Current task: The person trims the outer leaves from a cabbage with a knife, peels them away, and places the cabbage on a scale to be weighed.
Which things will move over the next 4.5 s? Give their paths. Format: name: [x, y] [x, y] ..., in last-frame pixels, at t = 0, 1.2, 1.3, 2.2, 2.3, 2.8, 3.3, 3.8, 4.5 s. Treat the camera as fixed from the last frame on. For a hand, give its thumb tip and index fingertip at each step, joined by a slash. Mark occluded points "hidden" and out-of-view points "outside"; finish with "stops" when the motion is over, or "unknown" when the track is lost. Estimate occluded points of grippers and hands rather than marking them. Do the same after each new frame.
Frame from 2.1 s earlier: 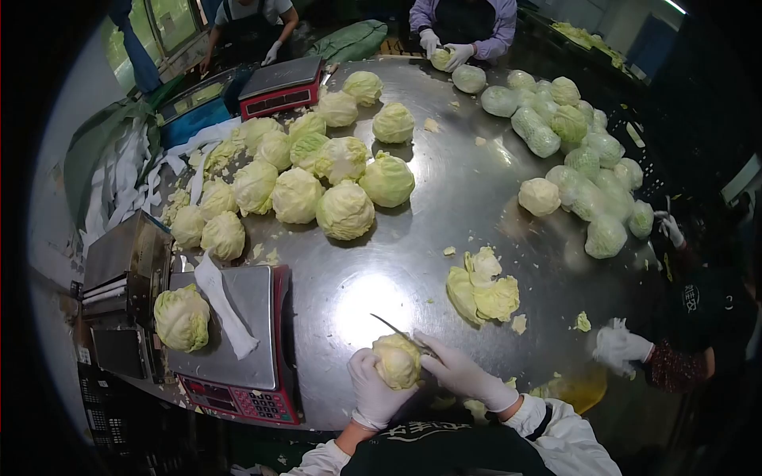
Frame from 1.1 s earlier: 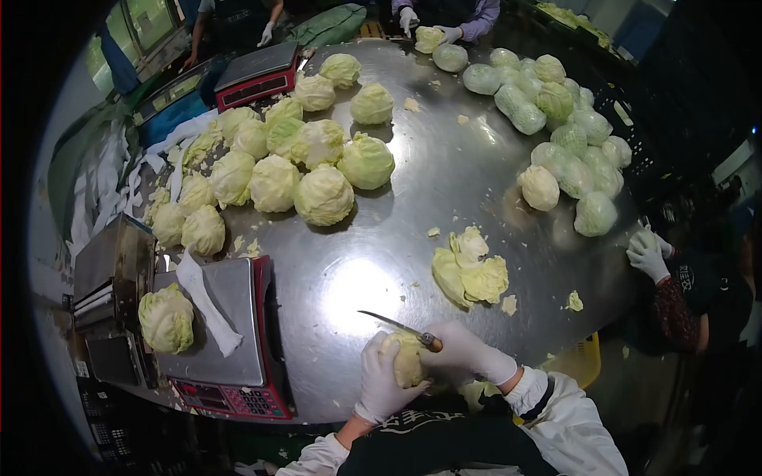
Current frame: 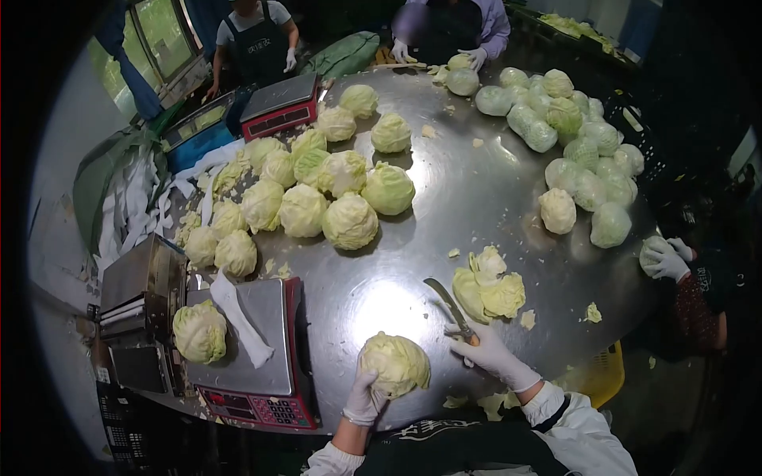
curved knife: [454, 309] [429, 357] [477, 318] [466, 301] [469, 301] [467, 321] [568, 208] [567, 199] [519, 286]
pale green cabbage: [394, 364] [412, 385] [412, 390] [404, 377] [385, 325] [286, 169] [280, 165] stops
cream-white cabbage: [557, 211] [557, 211] [557, 211] [557, 211] [557, 211] [557, 211] [561, 206] [538, 223] [463, 305]
bunch of loose cabbage leaves: [488, 289] [488, 289] [488, 289] [488, 289] [488, 289] [488, 289] [488, 289] [560, 308] hidden
left hand: [381, 371]/[381, 341] [394, 360]/[414, 359] [397, 365]/[416, 359] [385, 360]/[413, 346] [348, 310]/[380, 298] [288, 185]/[294, 185] [464, 342]/[452, 306] [535, 355]/[549, 320] [450, 276]/[473, 281]
right hand: [452, 347]/[449, 333] [449, 362]/[443, 346] [462, 339]/[462, 320] [468, 332]/[465, 325] [471, 331]/[468, 319] [485, 348]/[486, 326] [562, 209]/[566, 204] [559, 203]/[559, 193] [499, 323]/[494, 301]

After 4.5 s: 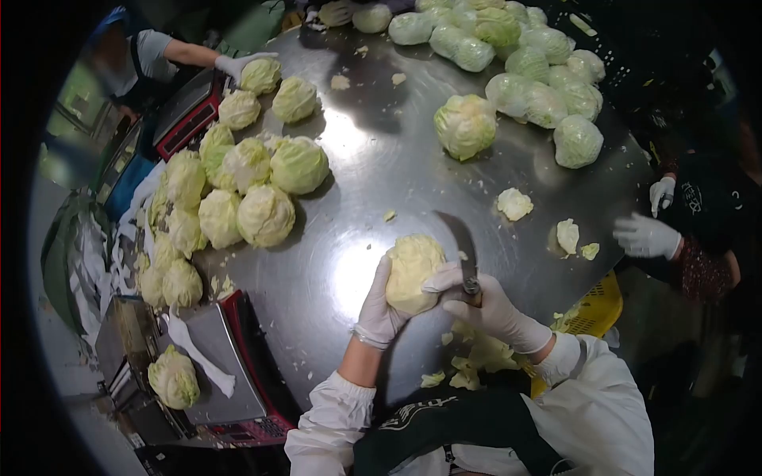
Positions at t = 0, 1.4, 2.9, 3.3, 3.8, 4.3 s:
curved knife: [464, 252] [395, 318] [384, 291] [383, 321] [350, 358] [363, 321]
cream-white cabbage: [414, 274] [370, 365] [368, 355] [361, 371] [377, 361] [385, 356]
left hand: [376, 256]/[411, 249] [390, 386]/[340, 344] [372, 366]/[334, 350] [374, 394]/[327, 365] [391, 379]/[348, 348] [395, 376]/[352, 345]
right hand: [447, 306]/[435, 278] [409, 351]/[408, 336] [407, 320]/[397, 307] [394, 345]/[391, 308] [389, 371]/[379, 351] [397, 330]/[388, 324]

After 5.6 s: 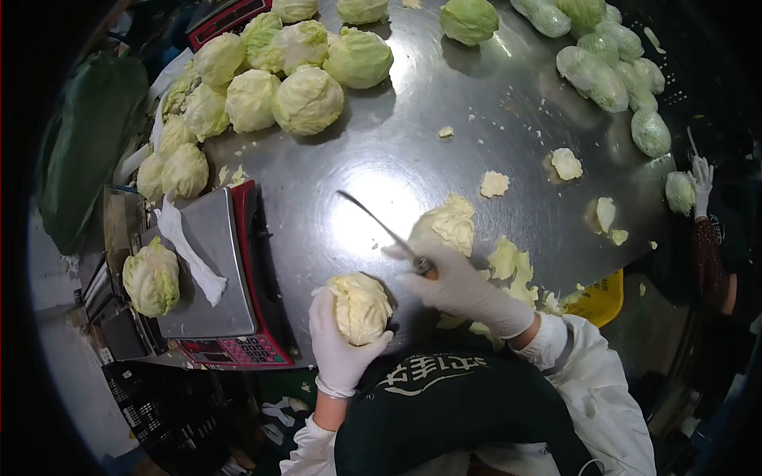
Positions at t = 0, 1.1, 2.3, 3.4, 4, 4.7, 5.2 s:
curved knife: [388, 232] [370, 293] [490, 163] [399, 286] [504, 177] [510, 189] [466, 203]
cream-white cabbage: [358, 308] [378, 286] [376, 299] [406, 291] [407, 295] [396, 294] [370, 255]
large pale cabbage leaf: [446, 226] [570, 206] stops
left hand: [386, 334]/[331, 289] [338, 287]/[383, 271] [340, 292]/[394, 278] [401, 290]/[423, 276] [406, 316]/[402, 283] [364, 316]/[406, 270] [332, 257]/[387, 228]
right hand: [407, 265]/[400, 239] [407, 313]/[403, 259] [496, 178]/[505, 155] [438, 308]/[433, 261] [508, 210]/[518, 185] [498, 223]/[507, 201] [457, 254]/[451, 244]

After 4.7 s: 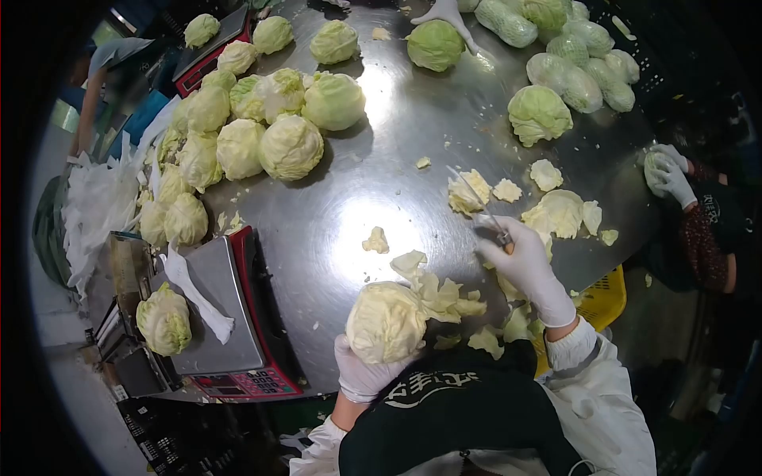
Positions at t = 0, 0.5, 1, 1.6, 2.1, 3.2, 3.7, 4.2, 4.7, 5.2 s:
curved knife: [486, 212] [440, 233] [464, 241] [552, 79] [487, 159] [437, 274] [445, 254] [427, 304] [385, 331] [406, 363]
cream-white cabbage: [387, 322] [359, 289] [221, 131] [229, 96] stops
leafy green cabbage: [539, 114] [539, 114] [539, 114] [531, 112] [425, 171] [415, 283] [429, 279] [378, 323] [384, 340] [400, 351]
left hand: [357, 345]/[394, 299] [323, 295]/[371, 264] [202, 133]/[212, 126] [400, 172]/[389, 160] [438, 202]/[384, 151] [447, 306]/[392, 252] [462, 295]/[424, 248] [394, 365]/[344, 337] [386, 352]/[356, 314] [410, 363]/[372, 337]
right hand: [478, 246]/[485, 223] [436, 281]/[431, 272] [469, 284]/[463, 259] [546, 104]/[545, 87] [470, 185]/[464, 162] [463, 312]/[474, 304] [466, 289]/[472, 280] [437, 323]/[433, 297] [418, 347]/[413, 308] [433, 389]/[444, 346]

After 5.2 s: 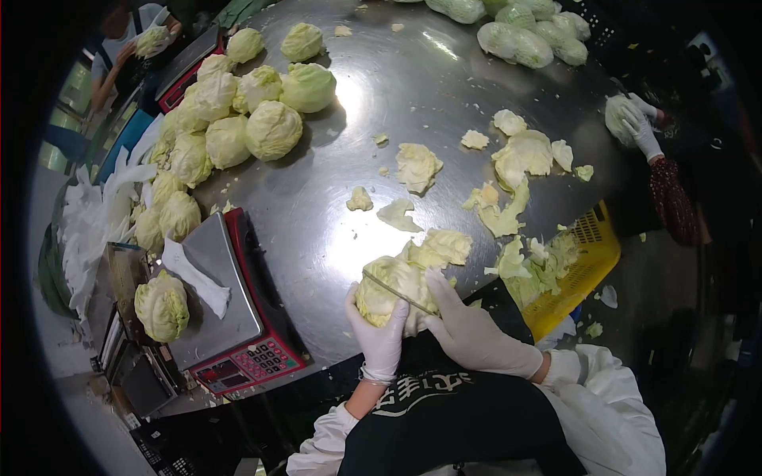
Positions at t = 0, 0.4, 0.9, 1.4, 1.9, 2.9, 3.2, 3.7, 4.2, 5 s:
curved knife: [400, 296] [435, 249] [410, 273] [527, 184] [503, 194] [398, 147] [360, 142] [526, 188] [512, 197] [549, 212]
leafy green cabbage: [394, 294] [411, 294] [400, 288] [368, 290] [360, 259] [309, 229] stops
large yellow-green cabbage: [273, 130] [273, 130] [273, 130] [273, 130] [273, 130] [273, 130] [273, 130] [273, 130] [277, 130] [350, 255]
large pale cabbage leaf: [523, 157] [523, 157] [523, 157] [523, 157] [523, 157] [523, 157] [523, 157] [589, 175] hidden hidden
crumpled cabbage leaf piece: [417, 167] [417, 167] [417, 167] [417, 167] [417, 167] [411, 172] [409, 180] hidden hidden hidden
left hand: [405, 300]/[364, 283] [422, 306]/[376, 286] [415, 292]/[369, 277] [329, 293]/[353, 268] [349, 269]/[322, 252] [459, 327]/[412, 278] [447, 238]/[392, 192] [346, 105]/[315, 84] [296, 123]/[263, 102] [294, 284]/[312, 223]
right hand: [432, 321]/[435, 274] [449, 270]/[446, 250] [439, 300]/[443, 267] [525, 212]/[518, 210] [514, 223]/[525, 193] [428, 186]/[427, 167] [386, 156]/[389, 147] [541, 207]/[547, 209] [520, 220]/[521, 208] [536, 219]/[536, 211]

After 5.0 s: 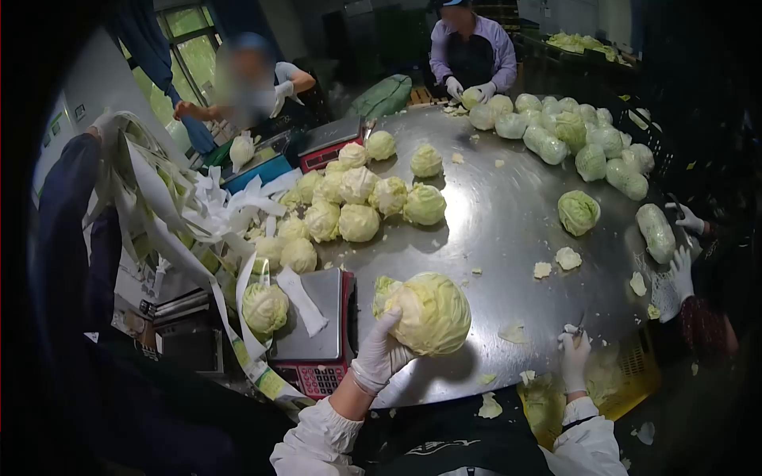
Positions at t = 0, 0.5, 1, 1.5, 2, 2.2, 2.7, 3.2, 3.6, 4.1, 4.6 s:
curved knife: [580, 330] [578, 337] [572, 418] [483, 374] [439, 359] [458, 351] [574, 311] [540, 322] [560, 291] [561, 282] [562, 281]
large yellow-green cabbage: [429, 314] [452, 365] [450, 406] [451, 372] [448, 356] [450, 356] [465, 352] [472, 362] [473, 360] [422, 218] [412, 223]
left hand: [400, 309]/[415, 289] [433, 356]/[450, 349] [438, 402]/[451, 390] [450, 365]/[453, 355] [450, 358]/[428, 347] [451, 359]/[429, 348] [478, 351]/[441, 329] [491, 370]/[443, 342] [496, 360]/[478, 333] [441, 234]/[407, 196] [425, 249]/[397, 210]
right hand: [569, 334]/[570, 329] [570, 334]/[570, 329] [555, 442]/[553, 442] [482, 402]/[486, 392] [456, 377]/[463, 372] [464, 370]/[473, 370] [565, 323]/[568, 332] [540, 336]/[543, 328] [559, 314]/[569, 294] [560, 311]/[570, 291] [559, 308]/[568, 290]

